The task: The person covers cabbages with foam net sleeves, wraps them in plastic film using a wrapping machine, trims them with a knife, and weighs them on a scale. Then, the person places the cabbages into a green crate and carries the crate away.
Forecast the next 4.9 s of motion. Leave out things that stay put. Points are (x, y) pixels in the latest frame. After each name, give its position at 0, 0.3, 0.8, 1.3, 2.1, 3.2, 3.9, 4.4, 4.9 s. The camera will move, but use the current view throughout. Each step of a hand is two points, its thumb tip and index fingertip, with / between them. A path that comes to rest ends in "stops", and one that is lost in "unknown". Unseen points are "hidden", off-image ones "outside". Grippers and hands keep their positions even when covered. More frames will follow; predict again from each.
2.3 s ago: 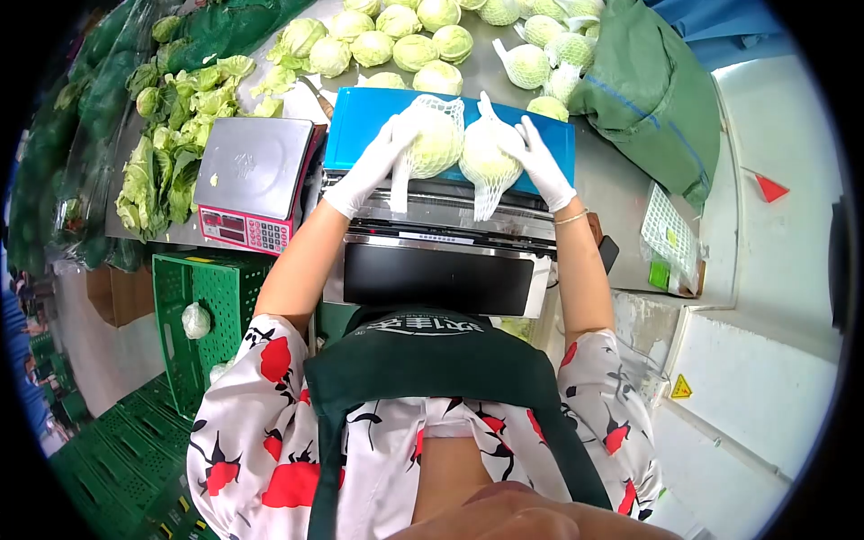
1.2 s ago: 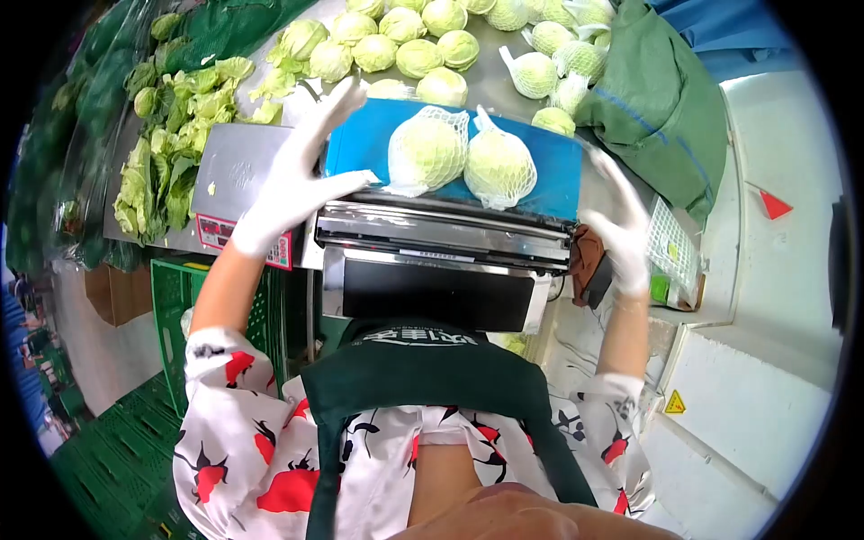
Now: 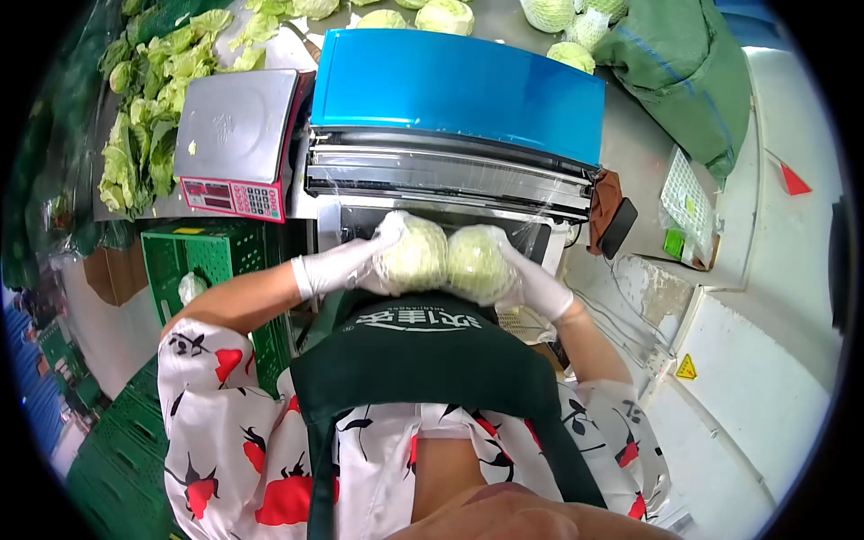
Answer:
cabbage in foam net: (412, 254) (414, 245) (416, 241) (423, 274) (227, 258) hidden hidden hidden hidden
cabbage in foam net: (481, 263) (481, 252) (492, 247) (480, 289) (285, 286) hidden hidden hidden hidden
cabbage in foam net: (547, 11) (547, 11) (547, 11) (547, 11) (547, 11) (547, 11) (547, 1) outside outside
clear plastic wrapping film: (447, 247) (451, 246) (451, 246) (448, 280) (222, 283) hidden hidden hidden hidden
left hand: (395, 231)/(409, 264) (384, 227)/(411, 246) (337, 232)/(348, 226) (391, 270)/(406, 266) (181, 332)/(200, 272) (173, 138)/(162, 128) outside outside outside
right hand: (504, 245)/(480, 257) (518, 241)/(490, 247) (547, 260)/(538, 269) (443, 281)/(446, 276) (270, 255)/(259, 243) (393, 173)/(397, 155) outside outside outside

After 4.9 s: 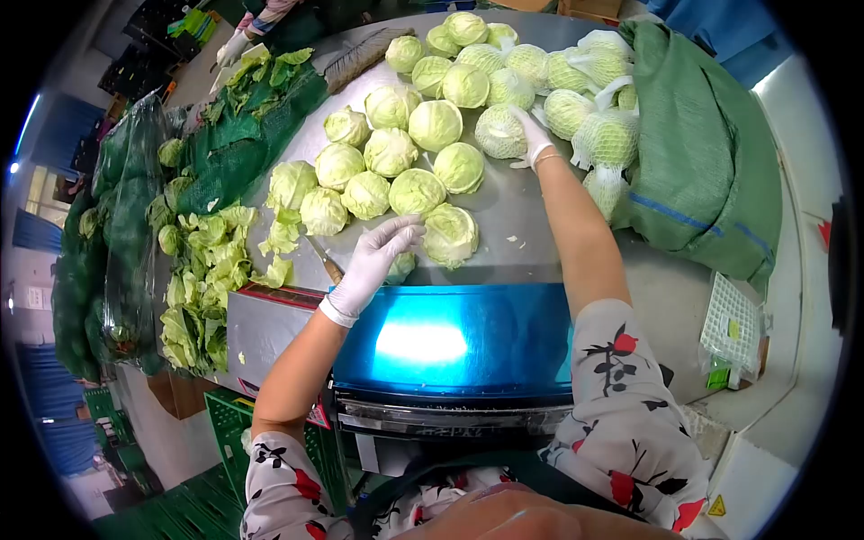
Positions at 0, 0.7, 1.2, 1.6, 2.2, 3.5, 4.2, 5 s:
cabbage in foam net: (502, 131) (487, 225) (464, 387) (438, 381) (438, 381) (449, 477) (466, 501) (269, 461)
clear plastic wrapping film: hidden hidden hidden (451, 427) (410, 419) (445, 482) (457, 509) (267, 466)
left hand: (410, 231)/(419, 219) (483, 242)/(455, 202) (434, 418)/(403, 366) (371, 420)/(345, 400) (352, 463)/(299, 356) (401, 499)/(405, 482) (426, 500)/(432, 491) (248, 463)/(258, 451)
right hand: (509, 107)/(515, 120) (514, 227)/(492, 206) (479, 411)/(525, 353) (534, 419)/(563, 406) (533, 442)/(562, 377) (504, 498)/(501, 491) (446, 498)/(438, 497) (544, 357)/(540, 340)

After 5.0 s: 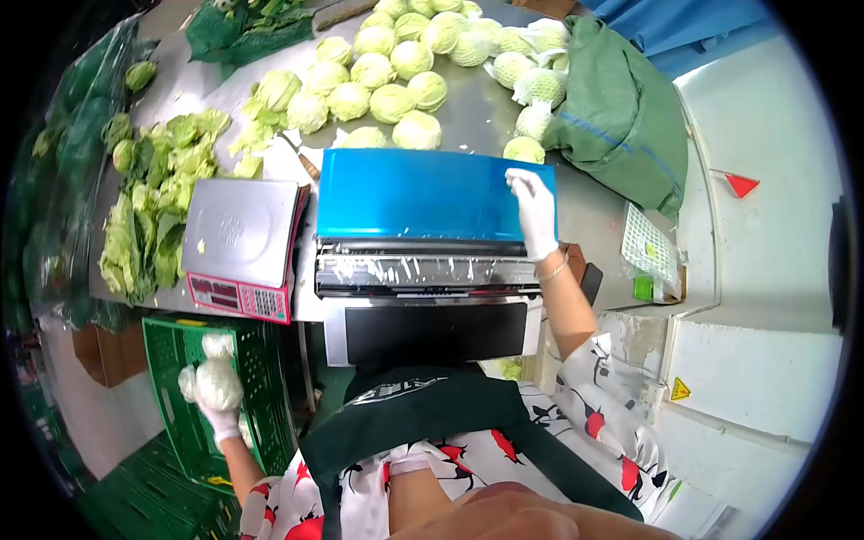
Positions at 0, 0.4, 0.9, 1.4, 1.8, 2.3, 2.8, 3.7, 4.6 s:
cabbage in foam net: (217, 383) hidden hidden hidden hidden (213, 402) stops
cabbage in foam net: (533, 121) (536, 122) (531, 127) (504, 96) (295, 142) (240, 228) (240, 228) (469, 209) (492, 204)
clear plastic wrapping film: hidden hidden hidden hidden hidden hidden hidden (427, 278) (474, 234)
left hand: (197, 381)/(208, 364) (199, 234)/(191, 227) (505, 100)/(498, 116) (499, 78)/(501, 89) (275, 143)/(272, 133) (178, 244)/(150, 245) (171, 248)/(150, 232) (441, 225)/(419, 196) (395, 277)/(366, 178)
right hand: (514, 182)/(509, 173) (549, 121)/(550, 122) (542, 110)/(541, 119) (521, 100)/(525, 85) (491, 96)/(477, 98) (429, 146)/(418, 153) (283, 222)/(283, 206) (500, 196)/(499, 187) (579, 281)/(581, 247)

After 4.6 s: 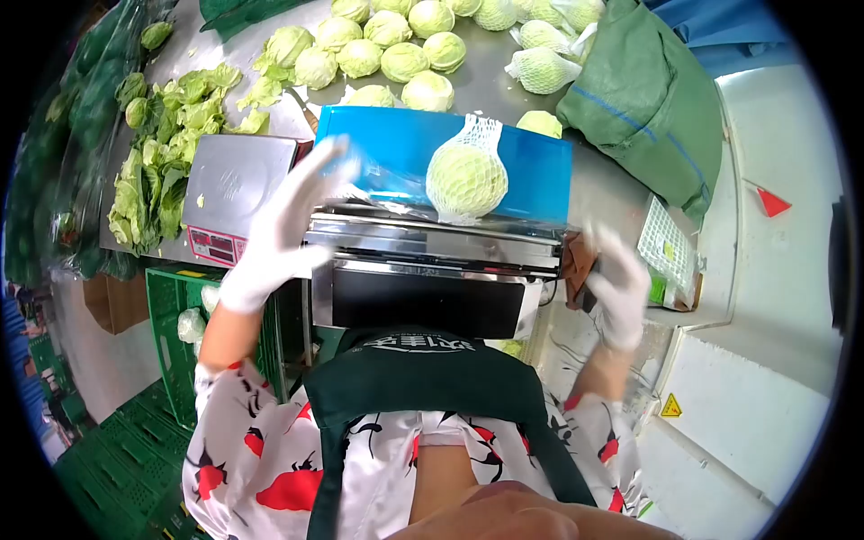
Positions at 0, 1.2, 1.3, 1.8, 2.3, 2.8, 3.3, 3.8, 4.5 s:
cabbage in foam net: (466, 177) (408, 313) (408, 313) (413, 345) (356, 367) (197, 339) hidden hidden hidden
cabbage in foam net: (541, 70) (541, 70) (541, 70) (541, 70) (541, 70) (541, 70) (541, 70) (541, 70) (519, 72)
green woven sack: (645, 105) (645, 105) (645, 105) (645, 105) (645, 105) (645, 105) (664, 110) (662, 127) (657, 137)
clear plastic wrapping film: (445, 209) (408, 309) (407, 311) (415, 345) (357, 366) (201, 339) hidden hidden hidden
left hand: (339, 253)/(329, 141) (372, 339)/(374, 317) (356, 326)/(363, 314) (392, 355)/(389, 350) (321, 341)/(366, 327) (180, 340)/(189, 325) (190, 167)/(188, 158) (468, 65)/(471, 63) (521, 45)/(527, 61)
right hand: (571, 278)/(579, 239) (452, 339)/(450, 327) (463, 330)/(462, 324) (413, 345)/(398, 335) (387, 311)/(382, 308) (533, 95)/(539, 86) (638, 157)/(646, 168) (613, 154)/(618, 147) (534, 56)/(533, 71)

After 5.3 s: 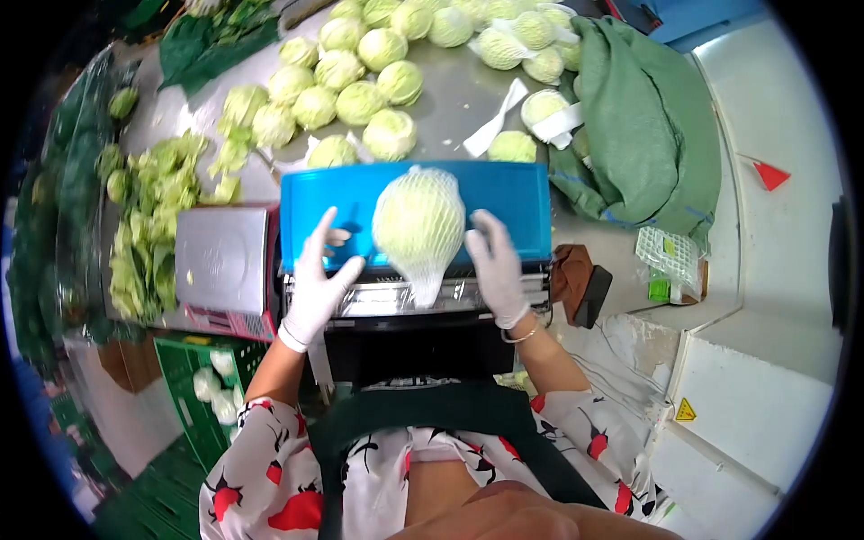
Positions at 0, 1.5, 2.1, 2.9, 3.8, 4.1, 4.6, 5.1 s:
cabbage in foam net: (420, 223) (410, 253) (411, 370) (416, 389) (217, 405) (219, 403) (207, 380) (196, 358)
cabbage in foam net: (545, 113) (545, 113) (545, 113) (545, 113) (544, 114) (545, 113) (555, 108) (429, 215)
clear plastic wrapping film: (412, 297) (398, 288) (393, 380) (407, 399) (214, 408) (217, 400) hidden hidden
left hand: (360, 264)/(333, 211) (384, 283)/(383, 237) (360, 385)/(395, 384) (380, 401)/(379, 396) (195, 412)/(202, 392) (174, 392)/(181, 382) (300, 131)/(309, 117) (420, 219)/(404, 170)
right hand: (466, 238)/(479, 217) (425, 283)/(427, 235) (437, 366)/(423, 385) (407, 394)/(386, 390) (554, 110)/(558, 111) (546, 95)/(568, 102) (570, 98)/(556, 96) (424, 229)/(457, 185)

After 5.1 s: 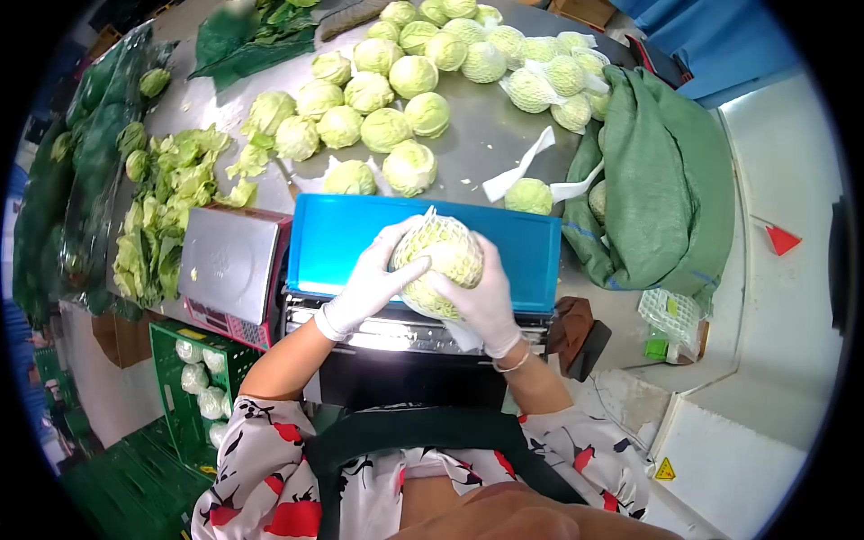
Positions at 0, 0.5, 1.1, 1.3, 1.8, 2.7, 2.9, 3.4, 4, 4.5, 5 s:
cabbage in foam net: (437, 263) (399, 281) (399, 281) (399, 281) (415, 349) (402, 412) (421, 416) (418, 416) (226, 393) (215, 383) (215, 383)
green plastic crate: (200, 391) (200, 391) (200, 391) (200, 391) (200, 391) (200, 391) (200, 391) (200, 391) (200, 391) (214, 407) (223, 399)
clear plastic wrapping film: (412, 331) (389, 347) (355, 443) (378, 289) (396, 362) (390, 421) (413, 420) (380, 442) (198, 424) hidden hidden
left hand: (428, 265)/(419, 213) (323, 336)/(293, 305) (269, 458)/(276, 450) (344, 314)/(298, 205) (375, 375)/(380, 325) (323, 410)/(330, 395) (374, 428)/(376, 430) (352, 407)/(356, 375) (187, 421)/(189, 408) (214, 483)/(210, 494) (220, 476)/(229, 476)
right hand: (430, 276)/(469, 235) (484, 345)/(524, 335) (514, 484)/(506, 483) (471, 325)/(498, 227) (444, 364)/(429, 347) (488, 422)/(480, 428) (448, 427)/(448, 428) (371, 394)/(360, 381) (241, 403)/(237, 398) (203, 364)/(204, 356) (180, 331)/(186, 333)

